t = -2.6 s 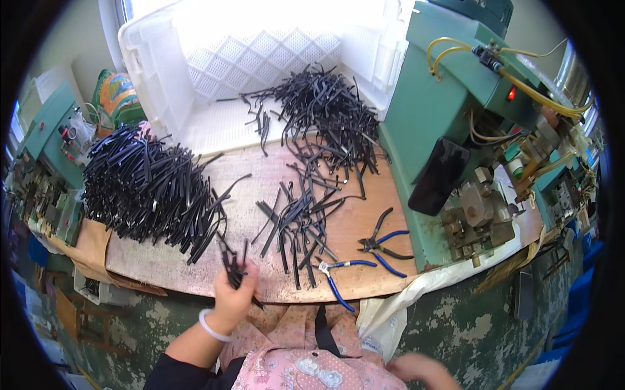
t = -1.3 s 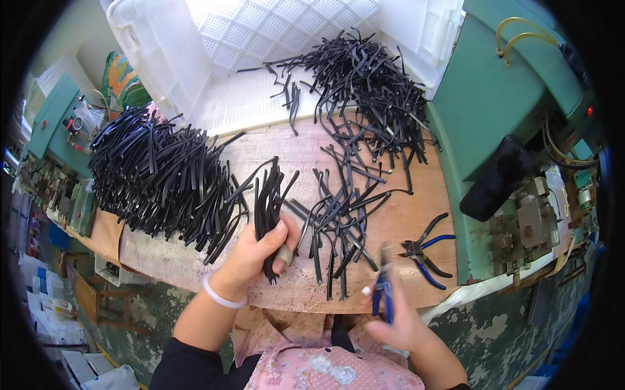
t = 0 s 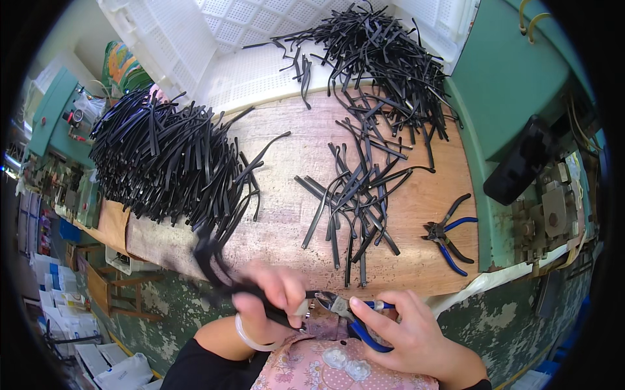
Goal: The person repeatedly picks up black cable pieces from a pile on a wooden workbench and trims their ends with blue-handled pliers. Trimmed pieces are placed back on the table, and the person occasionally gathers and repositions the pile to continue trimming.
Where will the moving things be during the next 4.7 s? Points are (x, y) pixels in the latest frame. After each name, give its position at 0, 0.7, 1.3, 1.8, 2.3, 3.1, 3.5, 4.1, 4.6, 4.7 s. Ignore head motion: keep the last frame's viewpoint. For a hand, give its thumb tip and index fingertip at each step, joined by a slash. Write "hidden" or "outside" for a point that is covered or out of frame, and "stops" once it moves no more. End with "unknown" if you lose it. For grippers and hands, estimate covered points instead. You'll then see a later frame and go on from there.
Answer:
blue-handled pliers: (353, 313) (357, 310) (360, 311) (355, 310) (359, 311) (381, 316) (402, 314) (368, 313) stops
bundle of black plastic pieces: (239, 288) (312, 210) (300, 207) (295, 236) (245, 305) (396, 203) (383, 164) (312, 238) (262, 310) (261, 320)
left hand: (229, 307)/(280, 301) (316, 220)/(303, 209) (293, 219)/(290, 204) (303, 226)/(309, 257) (258, 322)/(282, 295) (379, 201)/(405, 189) (391, 173)/(390, 146) (308, 218)/(325, 255) (253, 336)/(296, 309) (259, 346)/(297, 315)
right hand: (364, 346)/(354, 304) (365, 340)/(356, 299) (367, 340)/(361, 298) (370, 338)/(352, 303) (370, 342)/(355, 302) (377, 345)/(385, 305) (382, 349)/(408, 294) (381, 340)/(369, 306) stops

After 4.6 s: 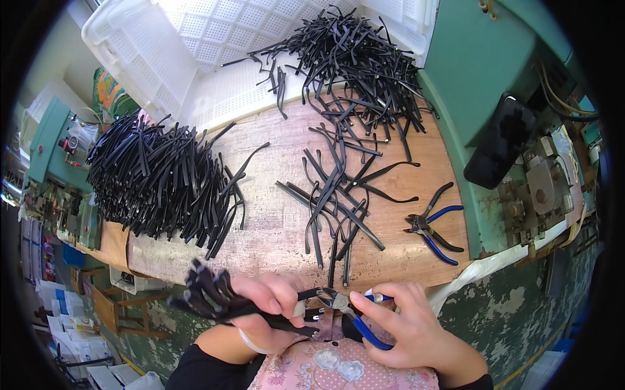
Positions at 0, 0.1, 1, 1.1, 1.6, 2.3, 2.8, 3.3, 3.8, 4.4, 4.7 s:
blue-handled pliers: (353, 309) (353, 308) (369, 314) (373, 314) (372, 313) (361, 304) (362, 308) (371, 309) (364, 315) (369, 312) (393, 290)
bundle of black plastic pieces: (239, 305) (239, 314) (394, 167) (395, 165) (384, 196) (300, 230) (247, 298) (260, 263) (376, 190) (387, 178) (289, 194)
left hand: (232, 328)/(272, 304) (237, 338)/(273, 309) (378, 178)/(378, 164) (375, 172)/(378, 164) (374, 205)/(371, 191) (288, 206)/(308, 250) (233, 321)/(282, 299) (230, 257)/(281, 275) (367, 205)/(371, 184) (372, 181)/(373, 168) (294, 164)/(308, 184)
right hand: (370, 338)/(352, 301) (368, 337)/(350, 300) (373, 339)/(371, 304) (374, 339)/(375, 302) (371, 338)/(371, 297) (378, 328)/(359, 294) (378, 333)/(361, 299) (381, 333)/(371, 298) (370, 339)/(364, 304) (371, 339)/(373, 291) (375, 327)/(389, 262)

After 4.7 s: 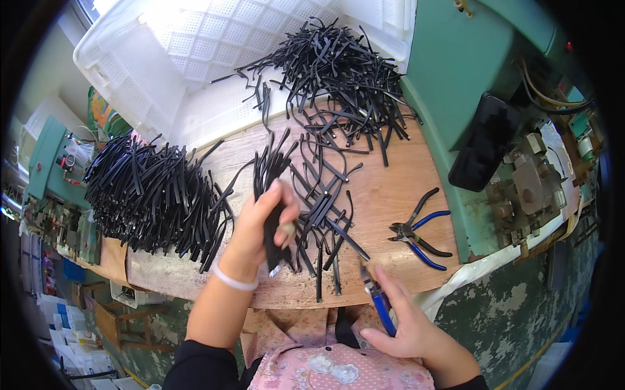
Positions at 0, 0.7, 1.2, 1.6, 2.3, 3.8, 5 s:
blue-handled pliers: (378, 297) (342, 319) (351, 317) (353, 314) (361, 310) (346, 318) (355, 314)
bundle of black plastic pieces: (270, 210) (266, 252) (232, 301) (238, 282) (332, 200) (237, 338) (306, 212)
left hand: (273, 181)/(289, 199) (250, 225)/(273, 264) (204, 318)/(254, 307) (209, 283)/(256, 291) (334, 214)/(319, 205) (248, 343)/(258, 320) (300, 223)/(294, 215)
right hand: (362, 334)/(372, 270) (361, 337)/(337, 312) (373, 340)/(348, 312) (374, 340)/(352, 307) (366, 332)/(358, 298) (365, 344)/(344, 308) (364, 337)/(352, 302)

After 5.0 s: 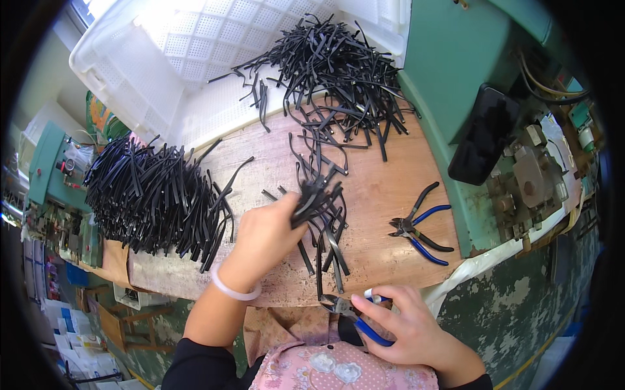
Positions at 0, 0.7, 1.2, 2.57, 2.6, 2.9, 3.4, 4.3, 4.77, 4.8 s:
blue-handled pliers: (356, 312) (370, 307) (379, 299) (354, 313) (357, 314) (368, 309) (383, 305) (348, 314) stops
bundle of black plastic pieces: (305, 209) (244, 255) (268, 226) (244, 278) (244, 279) (255, 262) (310, 235) (234, 293) (229, 303) (230, 300)
left hand: (299, 221)/(293, 212) (274, 250)/(277, 226) (295, 225)/(293, 230) (222, 272)/(261, 289) (225, 263)/(263, 284) (282, 249)/(292, 259) (309, 250)/(299, 235) (249, 298)/(257, 296) (234, 304)/(246, 303) (233, 297)/(246, 298)
right hand: (366, 335)/(353, 301) (370, 335)/(367, 293) (370, 331)/(375, 284) (371, 338)/(354, 304) (372, 337)/(356, 303) (375, 331)/(364, 296) (381, 327)/(378, 292) (368, 338)/(344, 311) stops

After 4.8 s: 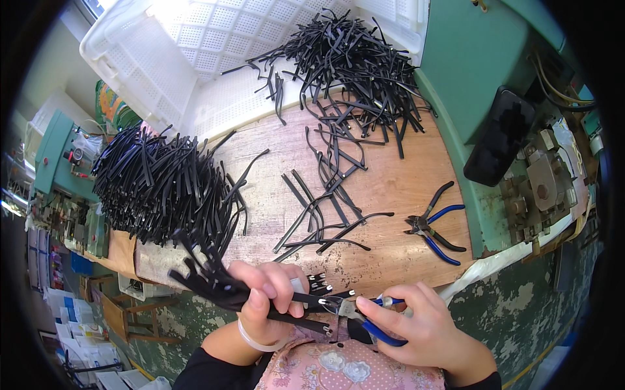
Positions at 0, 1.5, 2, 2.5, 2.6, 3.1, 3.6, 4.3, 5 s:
blue-handled pliers: (360, 313) (352, 315) (357, 312) (363, 309) (368, 311) (377, 313) (359, 310) (360, 314) (363, 317)
bundle of black plastic pieces: (246, 294) (284, 249) (255, 287) (257, 271) (263, 260) (335, 239) (287, 246) (260, 337) (292, 196)
left hand: (250, 291)/(262, 292) (301, 245)/(308, 240) (261, 274)/(263, 269) (271, 271)/(272, 255) (270, 249)/(285, 251) (338, 245)/(340, 227) (305, 244)/(304, 250) (278, 338)/(266, 324) (301, 213)/(287, 203)
right hand: (380, 336)/(361, 307) (370, 336)/(353, 307) (375, 334)/(356, 302) (376, 333)/(363, 300) (376, 334)/(369, 299) (380, 338)/(377, 301) (376, 333)/(357, 303) (376, 339)/(358, 304) (376, 340)/(363, 307)

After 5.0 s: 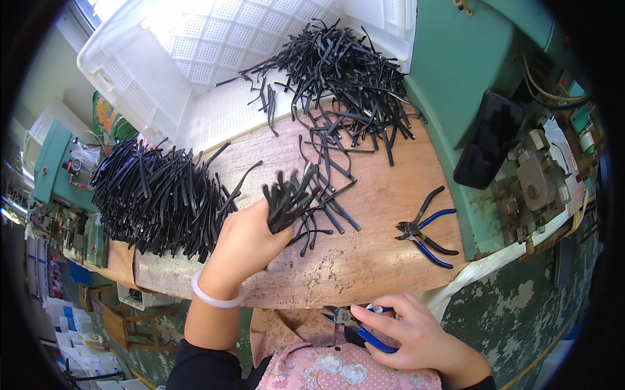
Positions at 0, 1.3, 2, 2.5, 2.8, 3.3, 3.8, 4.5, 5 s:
blue-handled pliers: (355, 322) (381, 303) (403, 254) (436, 246) (423, 248) (365, 275) (389, 283) (349, 307) (353, 307)
bundle of black plastic pieces: (283, 207) (271, 264) (275, 240) (91, 131) hidden hidden hidden hidden hidden
single black plastic piece: hidden hidden (385, 238) (419, 242) (406, 243) (344, 250) (288, 245) (257, 286) (239, 284)
left hand: (292, 223)/(278, 213) (298, 269)/(294, 263) (302, 251)/(292, 231) (109, 139)/(91, 140) (112, 133)/(107, 154) (325, 270)/(333, 243) (286, 238)/(300, 266) (230, 281)/(267, 292) (219, 280)/(256, 290)
right hand: (369, 344)/(354, 312) (367, 329)/(370, 276) (383, 268)/(393, 237) (415, 260)/(428, 228) (402, 264)/(412, 232) (348, 284)/(348, 252) (363, 320)/(382, 240) (372, 334)/(342, 299) (365, 333)/(350, 298)

